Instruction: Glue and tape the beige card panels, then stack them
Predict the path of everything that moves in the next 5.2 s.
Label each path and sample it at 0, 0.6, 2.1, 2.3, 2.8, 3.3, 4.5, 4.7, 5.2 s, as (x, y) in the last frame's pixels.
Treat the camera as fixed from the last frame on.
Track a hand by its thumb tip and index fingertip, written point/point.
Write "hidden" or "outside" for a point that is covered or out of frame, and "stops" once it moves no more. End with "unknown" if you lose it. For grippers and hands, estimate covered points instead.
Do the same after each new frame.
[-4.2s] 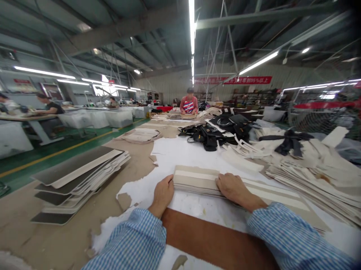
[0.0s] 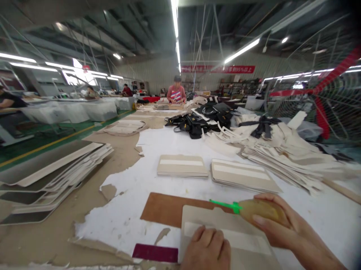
beige card panel with white stripes: (227, 238) (237, 249) (232, 249) (231, 248) (230, 248) (228, 247) (224, 246) (223, 245) (222, 243)
amber glue bottle with green nozzle: (259, 212) (225, 211) (215, 199) (220, 199) (233, 200) (224, 198) (257, 202) (268, 206) (301, 215)
left hand: (229, 258)/(227, 246) outside/(232, 249) outside/(231, 248) outside/(231, 248) outside/(232, 248) outside/(232, 251) outside/(232, 247) outside/(232, 246) outside/(232, 247)
right hand: (254, 214)/(255, 202) (222, 214)/(225, 204) (212, 203)/(216, 198) (218, 202)/(222, 197) (229, 203)/(235, 199) (218, 202)/(222, 197) (249, 206)/(254, 202) (259, 208)/(266, 205) (291, 215)/(295, 215)

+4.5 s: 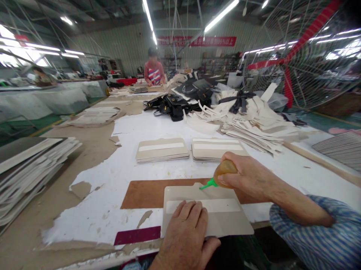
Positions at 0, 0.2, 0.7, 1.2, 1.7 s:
amber glue bottle with green nozzle: (226, 173) (235, 173) (261, 176) (255, 175) (249, 175)
right hand: (221, 176)/(225, 172) (229, 176)/(236, 172) (254, 177)/(257, 176) unknown

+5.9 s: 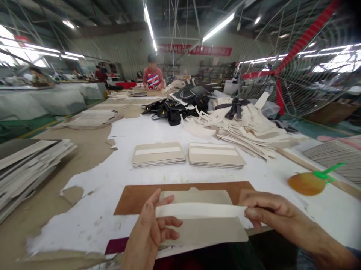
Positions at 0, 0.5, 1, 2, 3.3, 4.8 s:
narrow white tape strip: (200, 211) (207, 213) (199, 240) (198, 199) (199, 199) (194, 196)
left hand: (154, 198)/(162, 190) (164, 205)/(168, 205) (159, 206)/(161, 205) (163, 198)/(157, 191) (162, 198)/(166, 201) (164, 197)/(163, 197)
right hand: (246, 210)/(250, 226) (240, 218)/(235, 227) (239, 232)/(231, 240) (226, 194)/(228, 198) (227, 198)/(230, 198) (227, 190)/(228, 198)

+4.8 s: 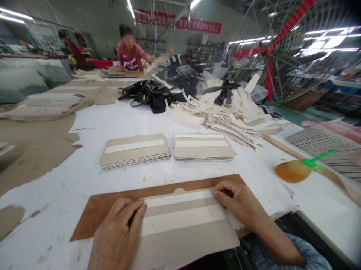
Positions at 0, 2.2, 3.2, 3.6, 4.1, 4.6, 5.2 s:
beige card panel with white stripes: (183, 224) (204, 202) (204, 149) stops
beige card panel with white stripes: (135, 149) (135, 149) (135, 149) (128, 152) (118, 153) (167, 238) (174, 235)
narrow white tape strip: (179, 198) (199, 182) (200, 139) stops
left hand: (142, 208)/(142, 206) (157, 213)/(156, 183) (108, 159)/(104, 155) (106, 158)/(105, 156) (89, 155)/(89, 156) (113, 260)/(113, 231) (129, 261)/(122, 233)
right hand: (216, 189)/(217, 197) (235, 185)/(233, 166) (166, 158)/(163, 150) (161, 154)/(163, 152) (156, 143)/(158, 143) (218, 215)/(220, 213) (242, 212)/(238, 208)

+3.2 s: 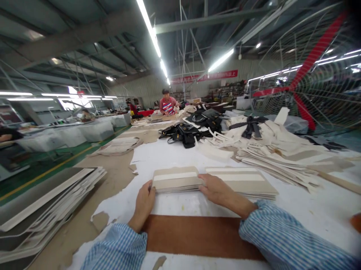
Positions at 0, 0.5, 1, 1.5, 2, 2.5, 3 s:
beige card panel with white stripes: (177, 178) (173, 179) (170, 179) (213, 254) (217, 259) (209, 253) (209, 255)
amber glue bottle with green nozzle: (356, 222) (356, 222) (356, 222) (356, 222) (356, 222) outside outside
left hand: (156, 183)/(153, 180) (156, 183)/(154, 181) (148, 179)/(146, 180) (169, 267)/(166, 244) outside/(171, 251) outside/(224, 252) outside/(217, 254)
right hand: (201, 188)/(198, 180) (196, 183)/(197, 182) (193, 173)/(195, 173) (264, 257)/(269, 259) (302, 268)/(298, 264) unknown

